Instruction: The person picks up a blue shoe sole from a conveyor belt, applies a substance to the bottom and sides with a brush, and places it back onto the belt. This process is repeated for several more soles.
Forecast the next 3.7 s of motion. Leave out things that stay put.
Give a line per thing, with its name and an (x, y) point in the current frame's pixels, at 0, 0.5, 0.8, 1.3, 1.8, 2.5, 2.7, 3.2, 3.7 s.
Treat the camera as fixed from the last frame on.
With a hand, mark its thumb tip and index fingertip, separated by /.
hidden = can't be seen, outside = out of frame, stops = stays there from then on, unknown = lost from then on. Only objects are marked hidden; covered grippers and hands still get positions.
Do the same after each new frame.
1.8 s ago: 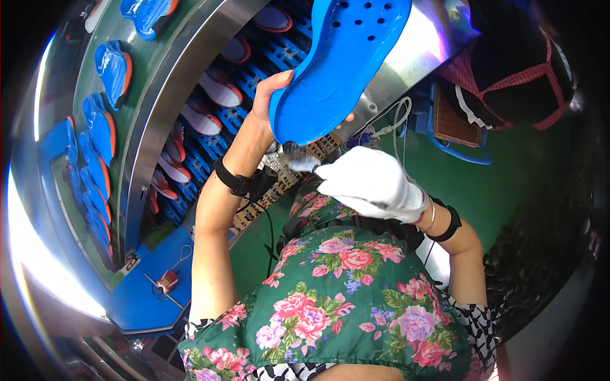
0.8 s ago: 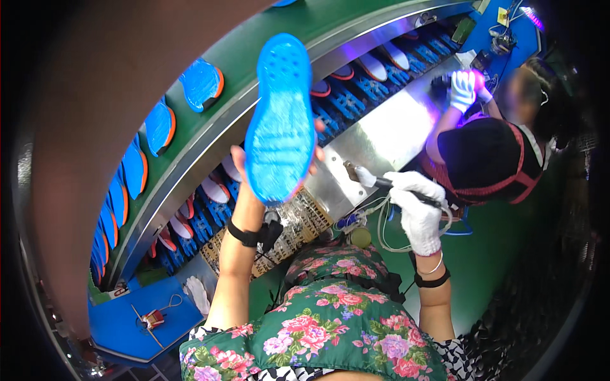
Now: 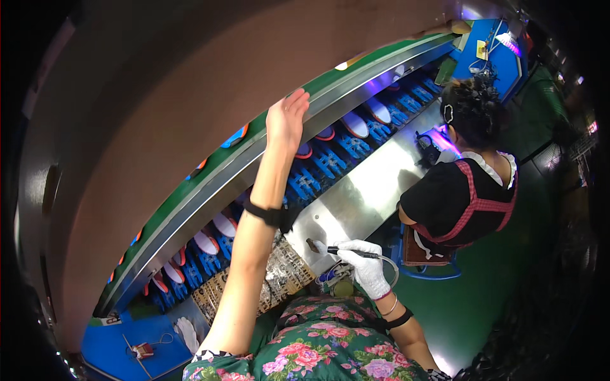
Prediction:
blue shoe sole with orange rim: hidden hidden hidden (266, 215) (291, 258) (291, 261) (279, 252) (272, 246) (270, 236)
glue brush with black handle and hose: (338, 251) (341, 256) (338, 251) (338, 245) (303, 246) (298, 235) (280, 256) (284, 243) (293, 257)
left hand: (267, 91)/(286, 91) (274, 70)/(255, 66) (238, 67)/(242, 63) (261, 222)/(278, 197) (248, 242)/(287, 228) (247, 253)/(288, 239) (244, 245)/(280, 231) (229, 239)/(274, 224) (233, 231)/(287, 227)
right hand: (341, 255)/(339, 248) (344, 257)/(340, 253) (339, 253)/(336, 247) (341, 248)/(338, 242) (308, 253)/(308, 244) (302, 260)/(297, 250) (294, 266)/(287, 259) (294, 261)/(287, 253) (300, 267)/(296, 259)

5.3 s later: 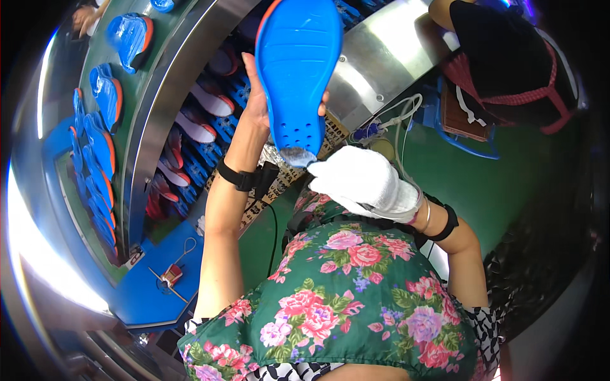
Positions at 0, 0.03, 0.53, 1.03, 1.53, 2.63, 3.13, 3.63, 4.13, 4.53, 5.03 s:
blue shoe sole with orange rim: (297, 76) (300, 74) (317, 99) (323, 110) (330, 95) (316, 83) (315, 54) (306, 43) (328, 39) (341, 52) (357, 47)
glue brush with black handle and hose: (322, 169) (321, 171) (362, 115) (360, 125) (369, 103) (356, 80) (339, 123) (348, 117) (359, 130) (355, 135) (343, 155)
left hand: (223, 62)/(317, 57) (228, 60)/(322, 58) (294, 79)/(336, 89) (280, 106)/(321, 107) (280, 105)/(335, 93) (277, 94)/(323, 82) (265, 74)/(345, 50) (256, 60)/(332, 32) (272, 53)/(354, 47) (279, 57)/(367, 65) (302, 54)/(373, 57)
right hand: (328, 187)/(316, 182) (330, 187)/(319, 182) (368, 127)/(364, 114) (360, 137)/(359, 127) (373, 125)/(375, 114) (361, 115)/(357, 99) (355, 138)/(352, 124) (357, 141)/(355, 129) (364, 153)/(361, 142) (363, 157)/(360, 149) (358, 168)/(353, 162)

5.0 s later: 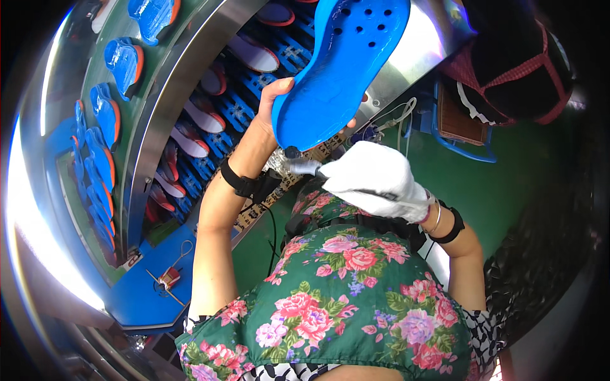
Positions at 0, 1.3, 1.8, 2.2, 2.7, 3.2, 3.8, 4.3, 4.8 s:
blue shoe sole with orange rim: (335, 71) outside outside stops
blue shoe sole with orange rim: hidden hidden hidden hidden hidden outside (254, 135) (272, 126) (275, 121)
glue brush with black handle and hose: (326, 172) (374, 110) (358, 121) (360, 119) (370, 118) (343, 123) (313, 107) (245, 102) (244, 124)
left hand: (286, 77)/(358, 75) (159, 14)/outside outside unknown
right hand: (341, 184)/(335, 179) (384, 119)/(381, 108) (364, 127)/(360, 115) (369, 125)/(366, 115) (376, 121)/(370, 112) (348, 125)/(342, 118) (326, 106)/(321, 96) (255, 113)/(249, 100) (268, 146)/(245, 127)

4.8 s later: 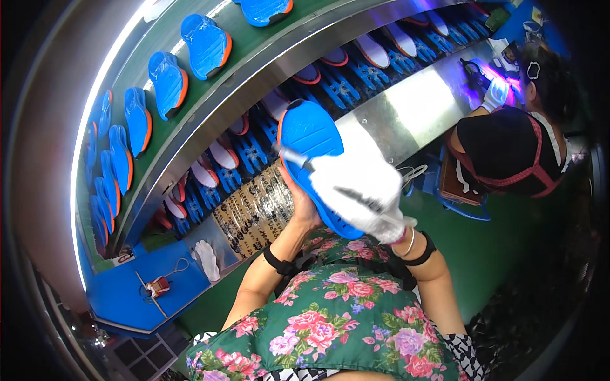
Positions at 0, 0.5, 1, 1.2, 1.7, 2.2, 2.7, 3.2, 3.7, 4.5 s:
blue shoe sole with orange rim: (316, 168) (312, 163) (301, 160) (302, 158) (290, 151) (295, 136) (325, 136) (343, 149) (349, 160) (361, 147)
glue brush with black handle and hose: (319, 170) (331, 154) (323, 192) (333, 180) (339, 198) (341, 209) (340, 216) (383, 153) (388, 166) (382, 129)
left hand: (277, 168)/(317, 150) (269, 162)/(307, 143) (264, 163)/(308, 149) (256, 158)/(325, 152) (248, 152)/(313, 143) (247, 131)/(314, 123) (276, 106)/(345, 123) (331, 134)/(352, 137) (309, 146)/(353, 146) (339, 159)/(363, 149)
right hand: (333, 192)/(324, 173) (338, 183)/(329, 168) (338, 204)/(330, 198) (339, 201)/(332, 193) (346, 211)/(343, 204) (343, 224)/(338, 214) (346, 232)/(338, 222) (391, 165)/(390, 157) (392, 175)/(393, 167) (387, 164)/(382, 146)

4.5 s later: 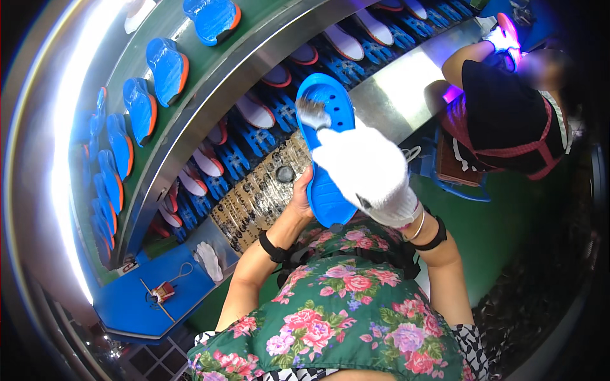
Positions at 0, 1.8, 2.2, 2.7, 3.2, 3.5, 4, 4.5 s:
blue shoe sole with orange rim: (328, 150) (297, 105) (314, 104) (336, 109) (329, 105) (346, 124) (246, 31) (224, 0)
glue brush with black handle and hose: (331, 136) (333, 189) (340, 180) (335, 187) (350, 171) (393, 90) (409, 146) (380, 155)
left hand: (304, 166)/(334, 152) (261, 120)/(325, 105) (270, 110)/(342, 115) (288, 99)/(351, 107) (295, 101)/(348, 108) (313, 116)/(360, 124) (193, 52)/(277, 11) (211, 23)/outside
right hand: (341, 172)/(329, 155) (341, 203)/(337, 192) (349, 196)/(345, 187) (347, 211)/(334, 203) (357, 182)/(354, 171) (393, 120)/(385, 105) (413, 153)/(413, 142) (382, 159)/(381, 151)

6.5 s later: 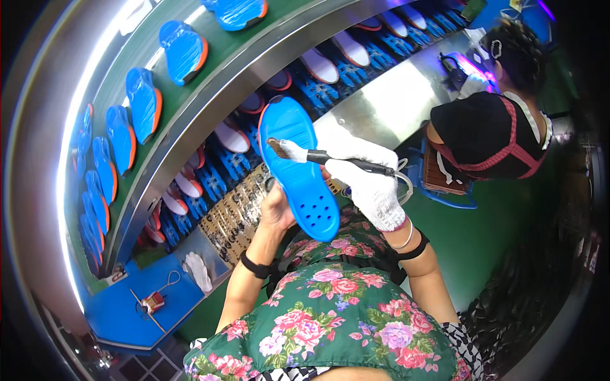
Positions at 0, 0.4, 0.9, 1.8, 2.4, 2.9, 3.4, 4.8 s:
blue shoe sole with orange rim: (297, 169) (298, 167) (301, 169) (282, 157) (271, 140) (269, 138) (296, 134) (324, 145)
glue brush with black handle and hose: (324, 158) (307, 139) (311, 141) (314, 176) (312, 191) (328, 183) (323, 213) (357, 158)
left hand: (277, 189)/(307, 160) (250, 165)/(294, 143) (255, 170)/(297, 145) (239, 163)/(300, 147) (225, 157)/(291, 129) (220, 152)/(285, 120) (240, 124)/(316, 121) (285, 157)/(327, 148)
right hand: (333, 169)/(331, 160) (319, 165)/(315, 151) (320, 176)/(310, 157) (322, 189)/(319, 181) (323, 203)/(320, 195) (334, 201)/(333, 194) (332, 227)/(324, 220) (361, 172)/(361, 164)

